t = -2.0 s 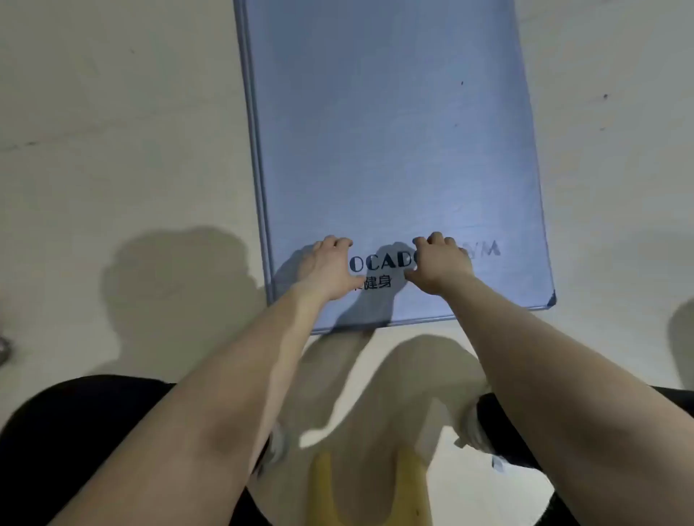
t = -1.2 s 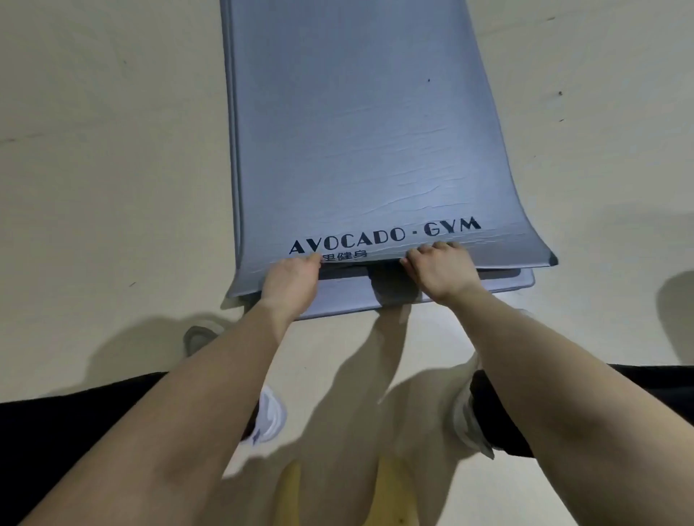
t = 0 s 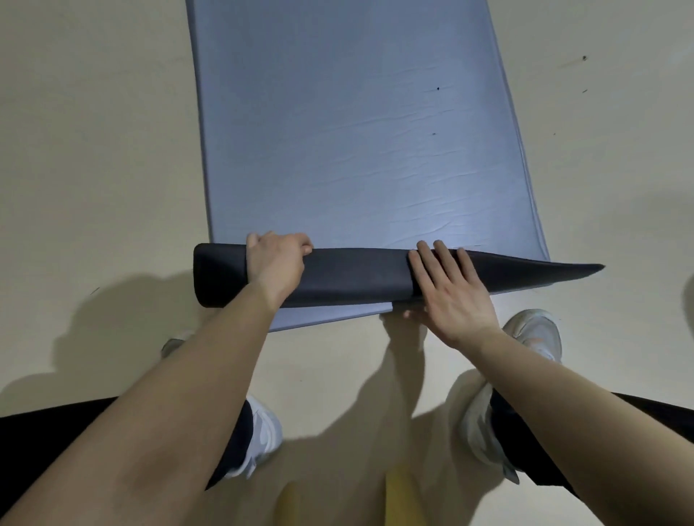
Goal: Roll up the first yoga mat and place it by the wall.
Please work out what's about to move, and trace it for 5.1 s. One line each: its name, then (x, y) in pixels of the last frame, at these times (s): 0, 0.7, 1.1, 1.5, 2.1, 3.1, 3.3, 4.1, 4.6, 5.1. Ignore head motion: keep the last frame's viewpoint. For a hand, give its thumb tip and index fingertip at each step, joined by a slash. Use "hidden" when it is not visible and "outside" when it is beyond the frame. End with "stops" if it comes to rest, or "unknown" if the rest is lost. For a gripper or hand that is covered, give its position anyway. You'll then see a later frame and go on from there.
grey-blue yoga mat with black underside: (358, 157) (359, 154) (355, 148) (356, 137) (353, 132) (354, 129) (354, 133) (356, 119) (358, 143) (360, 124)
left hand: (292, 246)/(304, 248) (326, 284)/(303, 272) (319, 236)/(298, 238) (331, 269)/(312, 225) (317, 254)/(316, 229) (317, 283)/(328, 239) (322, 259)/(321, 225) (328, 273)/(320, 218) (333, 260)/(328, 217) (334, 246)/(323, 176)
right hand: (412, 300)/(420, 255) (410, 272)/(425, 258) (394, 237)/(416, 226) (386, 248)/(407, 212) (382, 271)/(403, 227) (417, 283)/(412, 221) (396, 293)/(415, 219) (410, 269)/(411, 214) (409, 304)/(402, 222) (393, 240)/(400, 175)

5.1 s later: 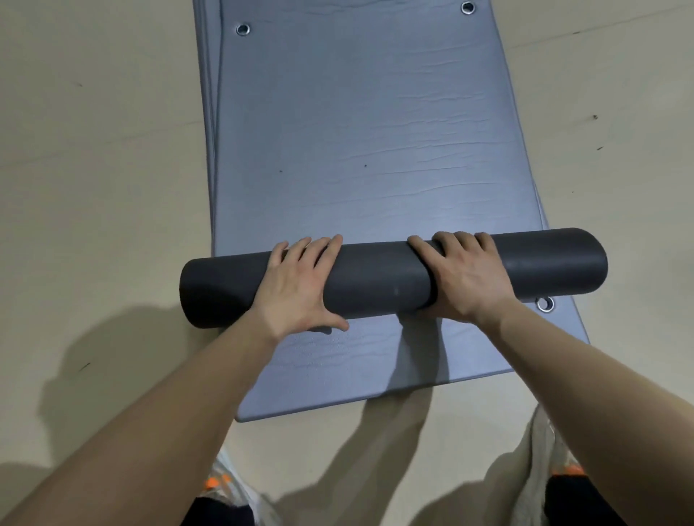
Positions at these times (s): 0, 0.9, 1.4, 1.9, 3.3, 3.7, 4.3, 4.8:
grey-blue yoga mat with black underside: (374, 190) (374, 219) (379, 266) (379, 251) (383, 237) (384, 274) (383, 287) (380, 262)
left hand: (349, 321)/(336, 244) (359, 333)/(329, 257) (352, 367)/(329, 302) (342, 317)/(319, 270) (355, 298)/(328, 218) (350, 335)/(333, 254) (351, 354)/(321, 266) (337, 300)/(321, 224)
right hand: (413, 313)/(418, 243) (437, 343)/(430, 260) (425, 377)/(418, 311) (430, 346)/(427, 266) (411, 314)/(421, 217) (412, 335)/(412, 251) (414, 351)/(425, 243) (418, 307)/(410, 229)

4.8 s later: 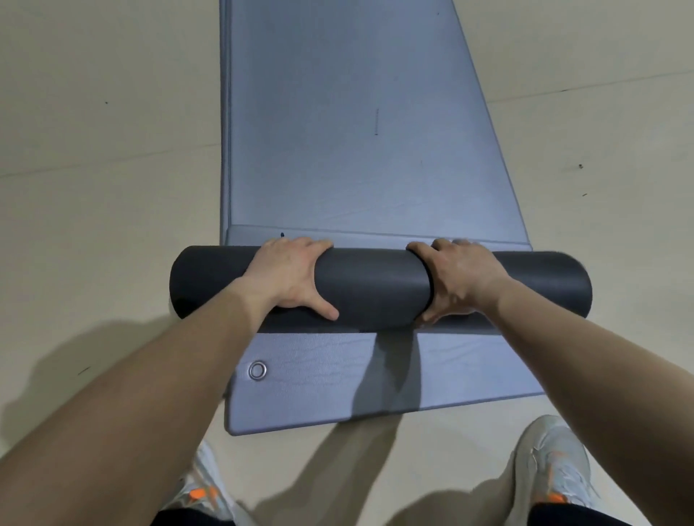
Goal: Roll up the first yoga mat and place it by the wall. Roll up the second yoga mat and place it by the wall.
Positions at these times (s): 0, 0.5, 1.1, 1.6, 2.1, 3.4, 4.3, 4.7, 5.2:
grey-blue yoga mat with black underside: (380, 287) outside outside outside outside hidden hidden hidden hidden
grey-blue yoga mat with black underside: (363, 136) (363, 136) (363, 136) (363, 136) (363, 136) (402, 237) (362, 218) (357, 221) (352, 233)
left hand: (337, 321)/(326, 249) (267, 372)/(204, 349) (253, 374)/(196, 350) outside outside (341, 415)/(343, 385) (339, 350)/(318, 327) (307, 358)/(288, 349) (331, 379)/(318, 331)
right hand: (413, 332)/(409, 259) (265, 426)/(316, 373) (251, 402)/(295, 344) outside outside (448, 400)/(420, 370) (443, 359)/(443, 311) (423, 348)/(440, 347) (394, 315)/(418, 321)

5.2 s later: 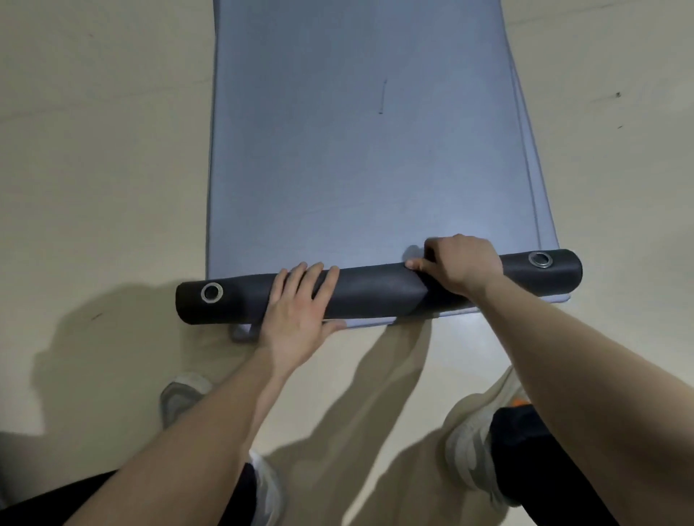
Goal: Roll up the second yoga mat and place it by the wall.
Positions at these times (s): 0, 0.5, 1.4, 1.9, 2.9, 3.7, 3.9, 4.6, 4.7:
grey-blue yoga mat with black underside: (367, 157) (366, 149) (364, 152) (367, 139) (366, 144) (365, 188) (365, 180) (364, 206) (365, 231)
left hand: (344, 320)/(330, 274) (334, 308)/(322, 255) (304, 254)/(308, 244) (322, 286)/(327, 235) (332, 291)/(320, 217) (323, 317)/(304, 272) (335, 320)/(303, 247) (331, 355)/(323, 290) (332, 370)/(327, 301)
right hand: (410, 255)/(435, 262) (403, 300)/(416, 244) (404, 293)/(426, 250) (411, 289)/(414, 238) (421, 280)/(418, 213) (389, 326)/(413, 255) (391, 309)/(418, 249) (415, 342)/(407, 271) (414, 359)/(414, 279)

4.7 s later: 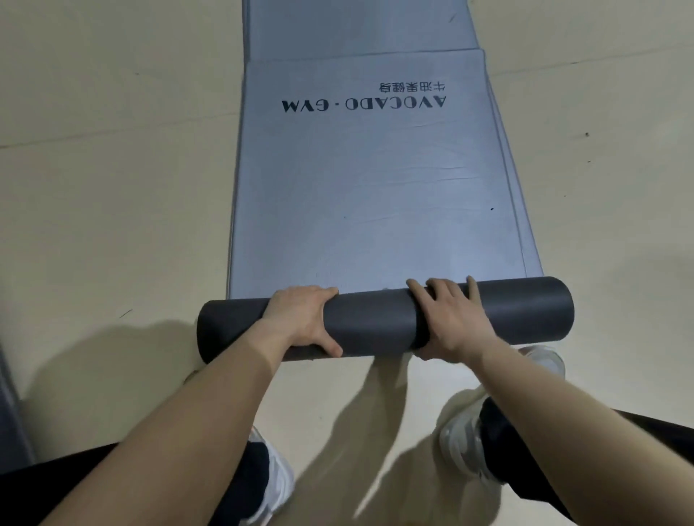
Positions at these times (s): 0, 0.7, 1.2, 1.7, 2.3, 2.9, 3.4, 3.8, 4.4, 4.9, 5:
grey-blue yoga mat with black underside: (374, 233) (374, 201) (372, 245) (375, 235) (376, 246) (376, 261) (380, 225) (372, 296) (365, 257) (361, 250) (361, 252)
left hand: (341, 356)/(337, 299) (354, 292)/(329, 219) (344, 342)/(338, 281) (350, 321)/(324, 246) (347, 304)/(340, 255) (341, 256)/(332, 247) (353, 256)/(336, 193) (346, 333)/(323, 269) (300, 260)/(270, 229) (250, 254)/(173, 253) (246, 255)/(173, 259)
right hand: (412, 350)/(413, 281) (402, 297)/(411, 235) (397, 333)/(404, 269) (389, 308)/(411, 232) (405, 316)/(396, 255) (399, 331)/(419, 252) (416, 272)/(423, 201) (411, 341)/(407, 271) (382, 255)/(401, 205) (471, 230)/(536, 209) (467, 231)/(533, 207)

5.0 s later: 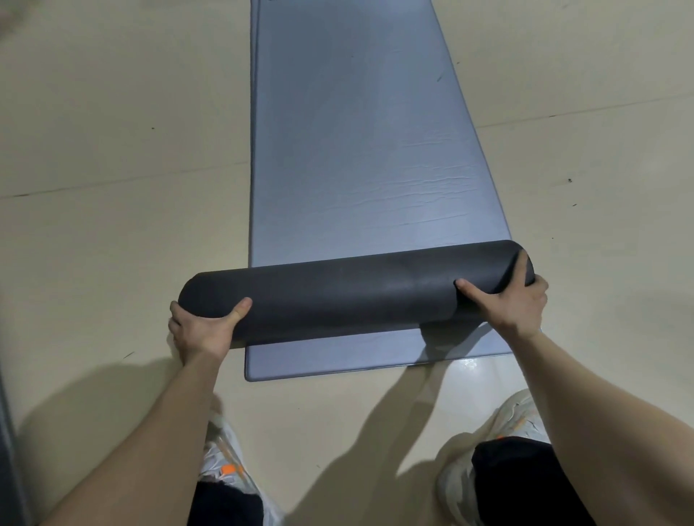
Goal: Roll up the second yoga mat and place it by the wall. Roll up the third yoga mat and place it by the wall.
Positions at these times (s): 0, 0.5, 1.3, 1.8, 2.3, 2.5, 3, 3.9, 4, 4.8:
grey-blue yoga mat with black underside: (358, 294) (362, 293) (261, 346) (77, 378) (34, 386) (36, 398) stops
grey-blue yoga mat with black underside: (363, 143) (363, 143) (363, 143) (363, 143) (363, 143) (363, 143) (363, 143) (370, 196) stops
left hand: (247, 301)/(176, 305) (247, 304)/(192, 308) (186, 320)/(129, 338) outside (24, 451)/outside (102, 433)/(85, 414) (335, 372)/(339, 333) (310, 327)/(310, 331) (309, 328)/(311, 331) (324, 346)/(316, 333)
right hand: (457, 278)/(519, 254) (428, 300)/(485, 248) (207, 365)/(225, 306) outside/(44, 348) (123, 414)/(148, 374) (255, 368)/(272, 336) (419, 368)/(401, 329) (419, 356)/(417, 341) (442, 364)/(425, 345) (426, 345)/(424, 337)

